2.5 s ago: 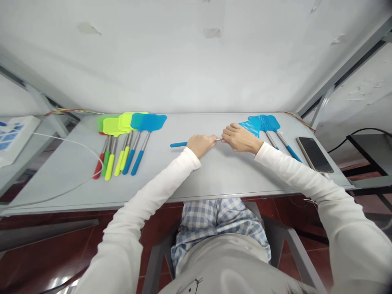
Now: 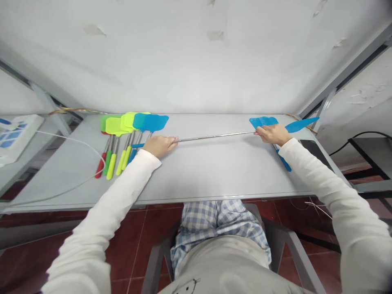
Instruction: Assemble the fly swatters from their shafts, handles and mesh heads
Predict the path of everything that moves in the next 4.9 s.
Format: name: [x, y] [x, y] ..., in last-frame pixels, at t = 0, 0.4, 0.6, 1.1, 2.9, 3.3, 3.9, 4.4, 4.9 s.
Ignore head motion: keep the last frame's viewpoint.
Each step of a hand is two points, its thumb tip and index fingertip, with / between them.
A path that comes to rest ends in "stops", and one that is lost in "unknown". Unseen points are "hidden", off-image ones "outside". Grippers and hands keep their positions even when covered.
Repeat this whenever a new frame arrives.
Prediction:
blue telescopic fly swatter: [224, 135] [223, 134] [228, 137] [229, 140] [225, 134] stops
left hand: [176, 144]/[175, 144] [175, 141]/[173, 141] [186, 141]/[182, 141] [201, 142]/[197, 144] [231, 147]/[222, 145] [230, 147]/[225, 142] [227, 145]/[226, 148] [219, 141]/[220, 148] [224, 140]/[225, 147]
right hand: [255, 134]/[259, 135] [257, 133]/[259, 133] [253, 137]/[256, 137] [242, 142]/[247, 141] [233, 119]/[229, 129] [234, 110]/[226, 126] [242, 109]/[241, 113] [238, 111]/[242, 122] [239, 116]/[241, 131]

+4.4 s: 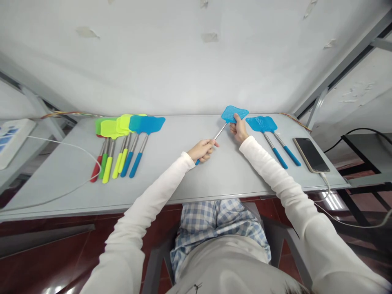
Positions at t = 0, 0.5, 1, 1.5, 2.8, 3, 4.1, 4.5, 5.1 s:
blue telescopic fly swatter: [220, 132] [223, 133] [229, 138] [254, 137] [268, 150] stops
blue telescopic fly swatter: [144, 145] [144, 145] [144, 145] [146, 142] [215, 140] [218, 141] [221, 147] [222, 140] [221, 140]
left hand: [216, 140]/[217, 147] [221, 140]/[222, 146] [236, 149]/[229, 141] [162, 147]/[156, 140] [218, 141]/[215, 141] [220, 141]/[218, 146] [216, 145]/[209, 146] [214, 145]/[206, 147] [209, 149]/[201, 158]
right hand: [234, 110]/[238, 121] [235, 115]/[238, 130] [224, 139]/[231, 135] [253, 140]/[254, 135] [224, 139]/[222, 138] [226, 140]/[224, 140] [224, 143]/[226, 142] [229, 140]/[232, 139] [233, 139]/[235, 140]

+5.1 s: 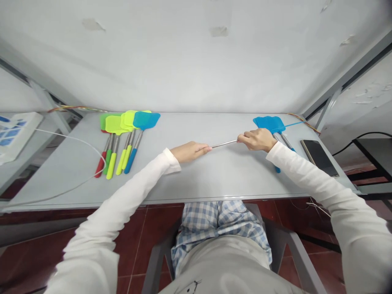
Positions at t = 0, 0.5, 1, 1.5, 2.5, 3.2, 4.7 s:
blue telescopic fly swatter: [232, 142] [236, 139] [230, 138] [234, 139] [228, 138] [225, 140] [219, 142]
left hand: [213, 149]/[205, 157] [200, 149]/[195, 156] [184, 145]/[179, 141] [194, 149]/[189, 146] [196, 146]/[189, 147] [199, 144]/[196, 144] [205, 147]/[200, 147]
right hand: [238, 139]/[240, 140] [252, 135]/[254, 136] [255, 135]/[257, 135] [255, 137]/[256, 137] [253, 135]/[258, 136] [242, 142]/[244, 141] [227, 141]/[233, 141]

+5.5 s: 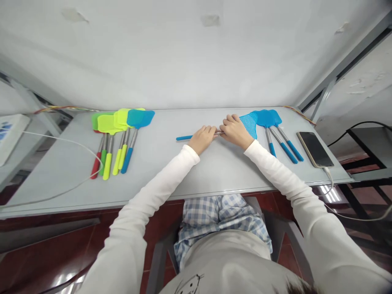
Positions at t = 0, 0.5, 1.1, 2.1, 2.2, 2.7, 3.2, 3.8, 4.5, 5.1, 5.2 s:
blue telescopic fly swatter: [218, 132] [213, 133] [214, 128] [224, 123] [226, 123] [209, 129] [223, 126] [216, 122] [213, 122] [226, 129] [226, 129]
left hand: [218, 136]/[214, 134] [214, 135]/[209, 135] [205, 130]/[199, 140] [201, 130]/[198, 133] [198, 129]/[196, 132] [191, 130]/[188, 132] [197, 126]/[193, 132] [178, 125]/[177, 129] [169, 125]/[166, 130] [187, 136]/[186, 134] [193, 137]/[191, 134]
right hand: [220, 130]/[223, 131] [219, 134]/[218, 133] [227, 124]/[220, 124] [241, 119]/[235, 123] [246, 116]/[240, 121] [217, 132]/[222, 130] [227, 127]/[239, 128] [239, 120]/[247, 122] [247, 119]/[251, 120] [246, 128]/[255, 127] [241, 129]/[250, 128]

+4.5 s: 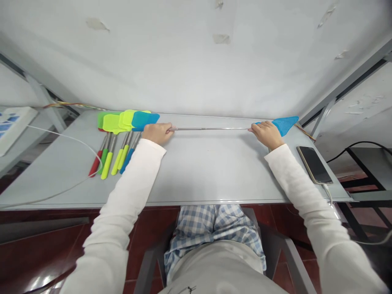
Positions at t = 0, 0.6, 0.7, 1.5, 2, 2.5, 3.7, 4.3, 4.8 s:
blue telescopic fly swatter: [215, 129] [227, 137] [227, 138] [218, 146] [224, 150] [217, 140] [236, 131] [233, 134] [232, 136]
left hand: [172, 129]/[168, 133] [189, 141]/[187, 139] [194, 142]/[192, 139] [209, 149]/[207, 146] [217, 152]/[214, 152] [217, 149]/[214, 152] [217, 150]/[216, 148] [222, 148]/[225, 149] [224, 148]/[228, 149]
right hand: [249, 129]/[253, 130] [247, 138]/[256, 138] [243, 139]/[251, 138] [227, 149]/[230, 145] [231, 152]/[235, 150] [226, 139]/[223, 135] [229, 128]/[231, 137] [243, 114]/[237, 116] [243, 117]/[241, 117]

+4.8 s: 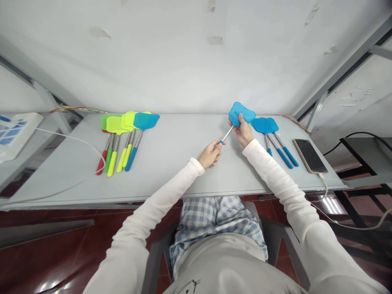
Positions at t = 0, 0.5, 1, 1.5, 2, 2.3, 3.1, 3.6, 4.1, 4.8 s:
blue telescopic fly swatter: [230, 131] [232, 130] [255, 140] [263, 146] stops
blue telescopic fly swatter: [138, 140] [138, 140] [138, 139] [191, 139] [219, 139] [221, 139] [223, 140] [223, 134] [222, 130] [220, 133]
left hand: [223, 143]/[226, 144] [225, 147]/[225, 145] [149, 143]/[138, 140] [187, 142]/[189, 139] [220, 143]/[215, 141] [215, 142]/[212, 146] [215, 143]/[209, 143] [193, 140]/[192, 139] [195, 138]/[190, 140] [179, 140]/[176, 139]
right hand: [240, 114]/[237, 114] [228, 128]/[225, 131] [252, 139]/[255, 135] [235, 139]/[233, 132] [223, 139]/[224, 140] [235, 134]/[232, 135] [223, 141]/[227, 139] [242, 132]/[247, 133] [244, 129]/[247, 130] [245, 132]/[251, 132]

